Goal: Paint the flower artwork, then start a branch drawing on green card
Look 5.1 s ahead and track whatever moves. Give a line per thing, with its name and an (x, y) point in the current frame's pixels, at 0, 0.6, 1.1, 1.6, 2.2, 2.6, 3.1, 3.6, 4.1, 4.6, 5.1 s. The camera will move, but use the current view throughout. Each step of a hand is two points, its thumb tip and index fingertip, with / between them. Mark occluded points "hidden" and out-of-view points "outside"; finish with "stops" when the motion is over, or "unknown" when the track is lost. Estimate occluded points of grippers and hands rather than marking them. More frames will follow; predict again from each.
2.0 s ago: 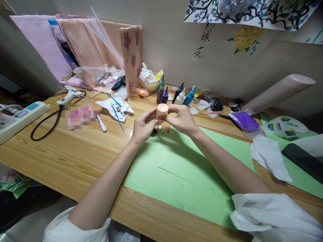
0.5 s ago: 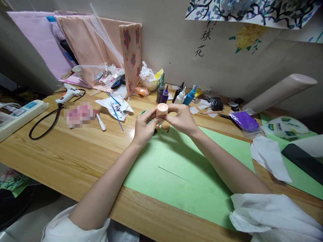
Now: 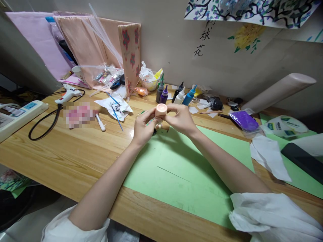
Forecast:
peach paint bottle: (161, 112) (162, 109) (166, 98) (166, 89) (164, 87) (151, 101) (147, 90) (144, 90) stops
white paint bottle: (179, 97) (179, 97) (179, 97) (179, 97) (179, 97) (179, 97) (179, 97) (178, 97) (165, 105) (168, 90) (171, 91)
left hand: (162, 119)/(161, 107) (162, 118)/(160, 107) (123, 105)/(129, 105) (147, 111)/(147, 106) (152, 113)/(150, 104) (157, 117)/(154, 113) (146, 100)/(144, 98) (144, 104)/(139, 100) (165, 88)/(166, 106) (172, 101)/(172, 95) (172, 102)/(173, 99)
right hand: (163, 115)/(156, 112) (160, 115)/(156, 110) (160, 110)/(160, 104) (172, 97)/(167, 99) (172, 96)/(167, 99) (158, 109)/(149, 114) (185, 105)/(188, 107) (174, 103)/(178, 97) (168, 106)/(163, 102) (181, 93)/(188, 59) (167, 107)/(165, 86)

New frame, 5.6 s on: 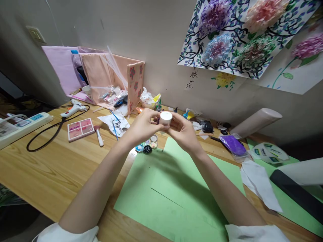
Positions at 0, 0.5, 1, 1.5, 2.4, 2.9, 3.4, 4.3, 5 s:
white paint bottle: (165, 120) (159, 126) (158, 128) (159, 130) (163, 125) (170, 120) (164, 121) (169, 123) (167, 124)
thin blue paintbrush: (115, 130) (115, 130) (115, 130) (115, 130) (115, 130) (115, 130) (115, 130) (115, 130) (110, 139)
left hand: (170, 126)/(169, 119) (150, 102)/(150, 107) (161, 136)/(162, 132) (159, 134)/(158, 133) (165, 129)/(166, 123) (158, 126)/(161, 116) (166, 124)/(171, 117) (128, 127)/(123, 130) (117, 136)/(113, 139)
right hand: (164, 126)/(165, 113) (159, 133)/(159, 121) (154, 135)/(155, 127) (155, 135)/(158, 131) (157, 131)/(161, 123) (174, 115)/(171, 117) (171, 115)/(161, 118) (165, 128)/(166, 124) (170, 139)/(173, 136)

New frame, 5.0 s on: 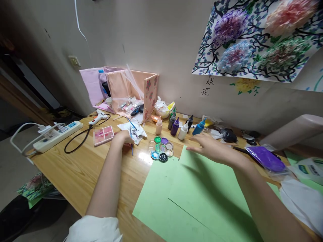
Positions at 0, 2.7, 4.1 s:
thin blue paintbrush: (131, 145) (129, 131) (143, 138)
left hand: (134, 142)/(131, 145) (123, 119)/(126, 126) unknown
right hand: (187, 148)/(190, 145) (139, 137)/(136, 138) (246, 219)/(226, 196)

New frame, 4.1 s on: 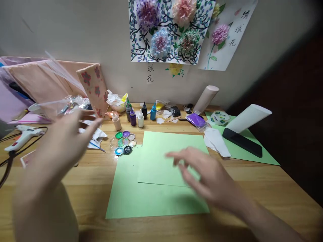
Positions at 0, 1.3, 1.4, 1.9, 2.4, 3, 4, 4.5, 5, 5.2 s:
white brush pen: hidden hidden hidden hidden hidden hidden hidden (170, 102) (184, 157) (182, 162)
bag of purple clay: (196, 120) (196, 120) (196, 120) (196, 120) (196, 119) (203, 119) (201, 121) stops
right hand: (179, 170)/(168, 161) (200, 138)/(203, 139) (202, 138)/(205, 135) (185, 155)/(180, 141) (192, 132)/(192, 126) (193, 129)/(191, 122) (155, 112)/(153, 113) (175, 107)/(175, 107) (171, 155)/(168, 161) (169, 158)/(169, 166)

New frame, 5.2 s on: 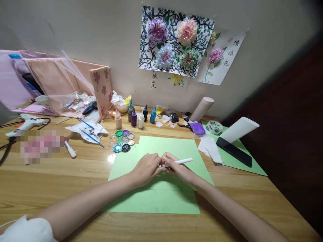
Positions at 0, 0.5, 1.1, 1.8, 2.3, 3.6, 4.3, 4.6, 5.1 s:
white brush pen: (177, 162) (221, 155) (154, 140) stops
left hand: (165, 169)/(160, 167) (160, 181)/(146, 191) (150, 173)/(143, 176) stops
right hand: (165, 156)/(164, 165) (195, 149)/(195, 150) (148, 139)/(147, 139) (148, 138)/(144, 138) (148, 139)/(144, 138) (148, 137)/(145, 137) (148, 138)/(145, 138) (149, 138)/(148, 139) (148, 138)/(145, 138)

